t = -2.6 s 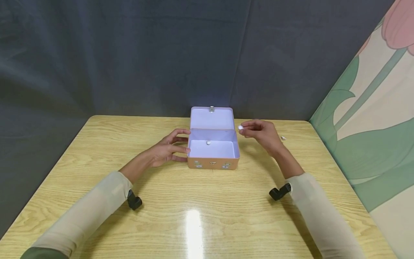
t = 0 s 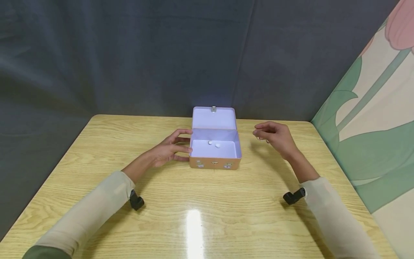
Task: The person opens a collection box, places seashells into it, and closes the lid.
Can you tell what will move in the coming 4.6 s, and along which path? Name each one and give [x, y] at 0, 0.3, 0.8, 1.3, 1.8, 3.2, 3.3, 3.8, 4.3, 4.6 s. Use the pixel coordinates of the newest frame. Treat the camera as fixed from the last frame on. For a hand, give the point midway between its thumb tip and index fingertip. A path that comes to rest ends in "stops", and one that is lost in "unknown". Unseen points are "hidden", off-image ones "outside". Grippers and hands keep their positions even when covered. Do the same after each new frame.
small flat white and tan seashell: hidden hidden hidden hidden [285, 139] [286, 135] [287, 133] [287, 128] [280, 128] [275, 129]
right hand: [260, 131] [268, 131] [280, 130] [287, 133] [290, 136] [292, 135] [292, 134] [292, 129] [285, 128] [281, 129]

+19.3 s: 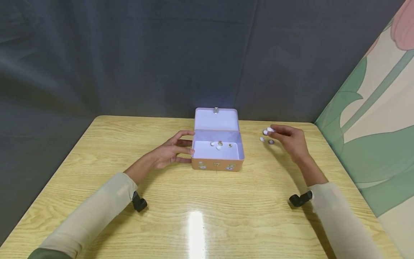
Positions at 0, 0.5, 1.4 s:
larger white and purple seashell: [270, 129] [261, 130] [246, 128]
right hand: [275, 129] [265, 130] [250, 129]

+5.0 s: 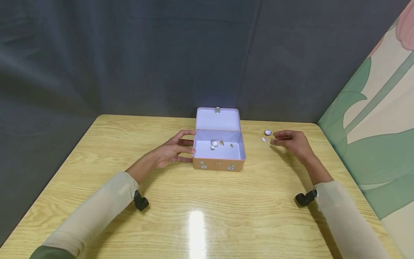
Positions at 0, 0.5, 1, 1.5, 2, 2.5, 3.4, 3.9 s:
round purple and white seashell: [273, 142] [274, 142] [274, 142] [274, 140] [272, 136] [261, 133] [241, 128] [231, 133]
right hand: [277, 138] [276, 142] [276, 143] [276, 141] [274, 135] [264, 132] [244, 129] [236, 130]

